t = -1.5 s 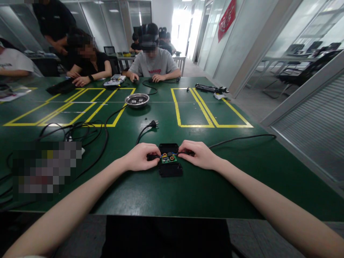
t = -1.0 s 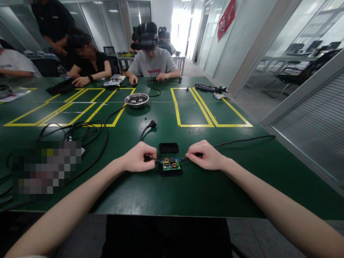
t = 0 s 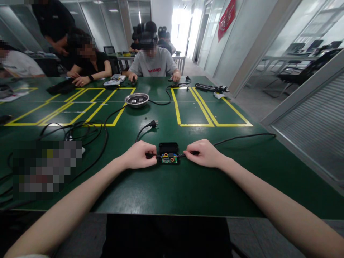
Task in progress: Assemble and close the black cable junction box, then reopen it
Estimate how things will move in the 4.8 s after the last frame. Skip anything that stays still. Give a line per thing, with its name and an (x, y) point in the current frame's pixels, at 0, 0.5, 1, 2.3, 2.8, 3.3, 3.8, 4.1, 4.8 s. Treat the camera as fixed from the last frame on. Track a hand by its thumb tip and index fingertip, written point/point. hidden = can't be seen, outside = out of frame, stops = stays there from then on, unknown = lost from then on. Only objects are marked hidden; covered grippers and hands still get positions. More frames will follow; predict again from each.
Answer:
black junction box lid: (169, 147) (169, 147) (169, 147) (169, 147) (169, 146) (170, 148) (170, 154) stops
left hand: (154, 159)/(152, 161) (154, 159)/(152, 161) (155, 159)/(153, 162) (162, 158)/(156, 160) (160, 148)/(160, 148) (161, 150)/(162, 147) (159, 157)/(164, 151) (163, 166)/(166, 154) (162, 163)/(165, 154)
right hand: (184, 152)/(195, 159) (182, 154)/(188, 160) (180, 155)/(179, 158) (176, 157)/(180, 158) (177, 149)/(177, 146) (178, 151)/(173, 146) (177, 157)/(174, 152) (177, 164)/(174, 155) (180, 162)/(167, 153)

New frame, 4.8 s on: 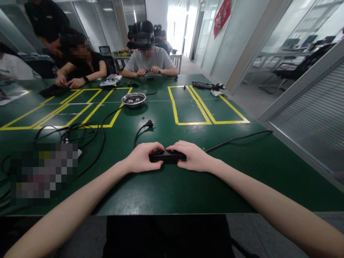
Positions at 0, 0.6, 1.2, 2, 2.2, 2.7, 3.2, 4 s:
black power cable with green circuit board: (169, 157) (169, 157) (170, 158) (169, 157) (169, 157) (169, 155) (169, 150) (220, 120)
black junction box lid: (169, 154) (169, 155) (170, 156) (169, 156) (168, 155) (169, 152) (169, 147) (220, 118)
black junction box base: (169, 161) (169, 161) (170, 161) (169, 160) (169, 159) (169, 158) (170, 152) (220, 122)
left hand: (160, 163)/(164, 154) (161, 160)/(161, 157) (168, 163)/(167, 155) (170, 164)/(166, 154) (167, 152)/(161, 161) (168, 159)/(161, 156) (164, 150)/(163, 142) (161, 152)/(163, 146)
right hand: (178, 161)/(166, 152) (178, 158)/(167, 152) (172, 161)/(168, 156) (171, 162)/(168, 153) (175, 157)/(166, 152) (169, 161)/(168, 153) (174, 155)/(164, 142) (216, 123)/(219, 115)

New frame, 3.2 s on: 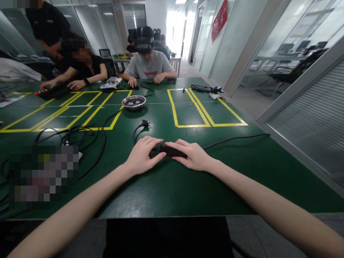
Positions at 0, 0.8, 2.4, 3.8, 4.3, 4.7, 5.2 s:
black power cable with green circuit board: (169, 152) (219, 122) (227, 120) hidden (229, 119) (217, 117) (199, 115)
black junction box lid: (169, 150) (218, 122) (227, 118) (201, 117) (201, 117) (201, 117) (191, 117)
black junction box base: (169, 155) (218, 125) (226, 122) hidden (221, 121) (221, 121) (196, 120)
left hand: (164, 153)/(163, 145) (161, 155)/(163, 148) (159, 157)/(162, 152) stops
right hand: (173, 157)/(164, 144) (214, 126)/(217, 117) (223, 123)/(227, 117) unknown

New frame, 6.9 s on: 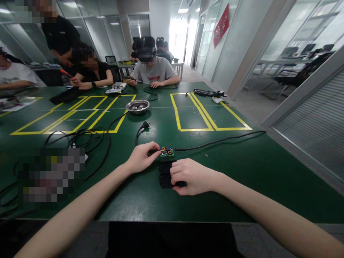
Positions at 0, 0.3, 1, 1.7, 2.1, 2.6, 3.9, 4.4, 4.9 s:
black power cable with green circuit board: (167, 153) (170, 160) (170, 161) (171, 157) (171, 157) (170, 155) (170, 158) stops
black junction box lid: (168, 181) (178, 152) (166, 141) stops
black junction box base: (166, 168) (166, 168) (170, 167) (168, 169) (166, 166) (170, 161) stops
left hand: (160, 153)/(159, 153) (162, 160)/(162, 160) (168, 168)/(163, 164) (165, 159)/(161, 157) (166, 161)/(161, 158) (163, 157)/(161, 155) (157, 159)/(158, 160) stops
right hand: (174, 189)/(178, 188) (183, 158)/(186, 162) (174, 162)/(171, 157) (176, 168)/(171, 153) (173, 170)/(163, 148) (177, 159)/(175, 150) (182, 156)/(181, 158) (181, 153)/(184, 159) (180, 154)/(181, 158)

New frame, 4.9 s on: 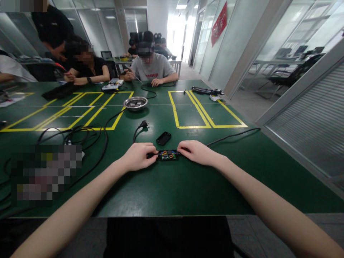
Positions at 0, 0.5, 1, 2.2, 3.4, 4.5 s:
black junction box lid: (164, 138) (164, 138) (167, 143) (169, 154) stops
left hand: (156, 156)/(154, 158) (157, 155)/(155, 158) (160, 149)/(163, 148) (162, 163)/(163, 155) (164, 163)/(166, 153) (161, 159)/(161, 155)
right hand: (178, 150)/(179, 155) (178, 151)/(178, 155) (175, 147)/(169, 143) (180, 162)/(174, 154) (176, 157)/(168, 152) (164, 160)/(161, 152)

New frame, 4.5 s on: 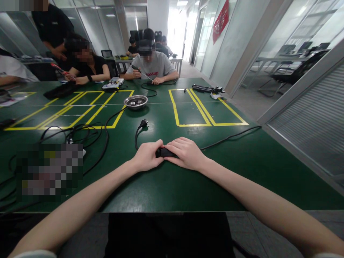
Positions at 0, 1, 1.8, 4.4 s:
black power cable with green circuit board: (168, 153) (167, 154) (171, 154) (225, 122)
black junction box lid: (167, 151) (166, 153) (171, 152) (234, 123)
black junction box base: (167, 156) (168, 157) (171, 156) (231, 128)
left hand: (162, 157)/(161, 153) (168, 148)/(165, 157) (172, 158)/(168, 150) (164, 156)/(169, 151)
right hand: (164, 158)/(161, 151) (174, 156)/(167, 153) (170, 160)/(171, 154) (238, 122)/(238, 119)

